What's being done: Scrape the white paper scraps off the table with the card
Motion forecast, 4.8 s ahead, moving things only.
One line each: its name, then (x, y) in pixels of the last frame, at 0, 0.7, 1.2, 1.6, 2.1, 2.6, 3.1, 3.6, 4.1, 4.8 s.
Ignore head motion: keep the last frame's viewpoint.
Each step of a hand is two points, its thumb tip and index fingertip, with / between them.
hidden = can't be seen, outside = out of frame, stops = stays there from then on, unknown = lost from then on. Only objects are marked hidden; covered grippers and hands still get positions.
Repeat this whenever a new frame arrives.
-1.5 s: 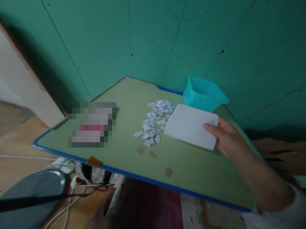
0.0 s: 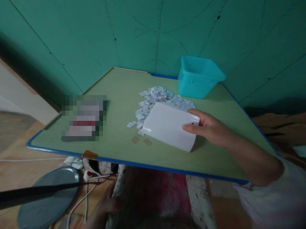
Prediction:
white plastic card: (171, 126) (167, 133) (187, 126) (172, 138) (179, 140) (202, 130) (191, 126) (196, 124) (202, 125) (178, 125)
white paper scrap: hidden (138, 146) (138, 146) (138, 146) (146, 152) (166, 142) (167, 144) (167, 144) (164, 133) (147, 139)
left hand: (120, 199)/(120, 184) (111, 200)/(113, 184) (110, 198)/(113, 185) unknown
right hand: (182, 126)/(182, 121) (178, 131)/(178, 125) (194, 123)/(196, 117) (181, 135)/(183, 128) (189, 136)/(192, 132) (209, 125)/(212, 121) (203, 125)/(204, 118) (203, 123)/(206, 119) (208, 120)/(213, 117) (187, 125)/(189, 122)

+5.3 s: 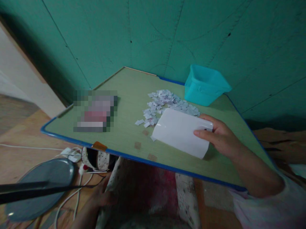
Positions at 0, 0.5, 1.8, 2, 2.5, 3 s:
white plastic card: (183, 132) (190, 125) (189, 126) (181, 119) (183, 125) (186, 125)
left hand: (113, 194)/(115, 177) (115, 195)/(120, 177) (115, 194)/(121, 174) (116, 196)/(122, 178) (116, 193)/(122, 175) (113, 193)/(115, 182)
right hand: (192, 131)/(196, 129) (198, 124)/(202, 122) (195, 123)/(199, 121) (191, 122)/(193, 119) (191, 124)/(195, 122) (194, 125)/(199, 123)

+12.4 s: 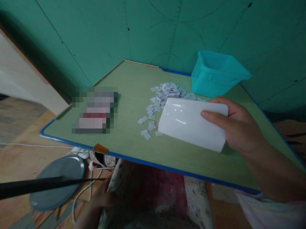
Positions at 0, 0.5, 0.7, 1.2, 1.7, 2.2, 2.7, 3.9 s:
white plastic card: (193, 123) (174, 127) (192, 116) (190, 121) (192, 130) (190, 120) (196, 123) (197, 127)
right hand: (201, 112)/(206, 114) (187, 123)/(188, 123) (201, 109)/(203, 108) (200, 112)/(203, 112) (201, 118)/(206, 120) (199, 114)/(202, 113) (203, 112)/(208, 114) (203, 115)/(207, 117)

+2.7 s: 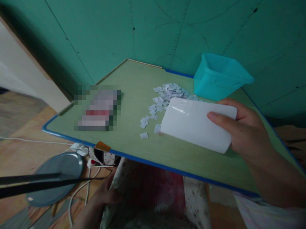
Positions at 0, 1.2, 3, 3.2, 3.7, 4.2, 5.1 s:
white plastic card: (198, 124) (199, 128) (210, 122) (210, 119) (204, 111) (197, 116) (194, 113)
right hand: (206, 114)/(211, 116) (206, 117)/(210, 119) (217, 109)/(222, 110) (216, 108)/(220, 108) (211, 106)/(213, 106) (207, 111)/(207, 109) (204, 114)/(203, 112)

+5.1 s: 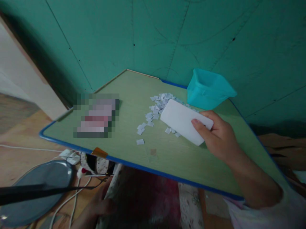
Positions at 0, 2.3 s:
white plastic card: (186, 122) (212, 164)

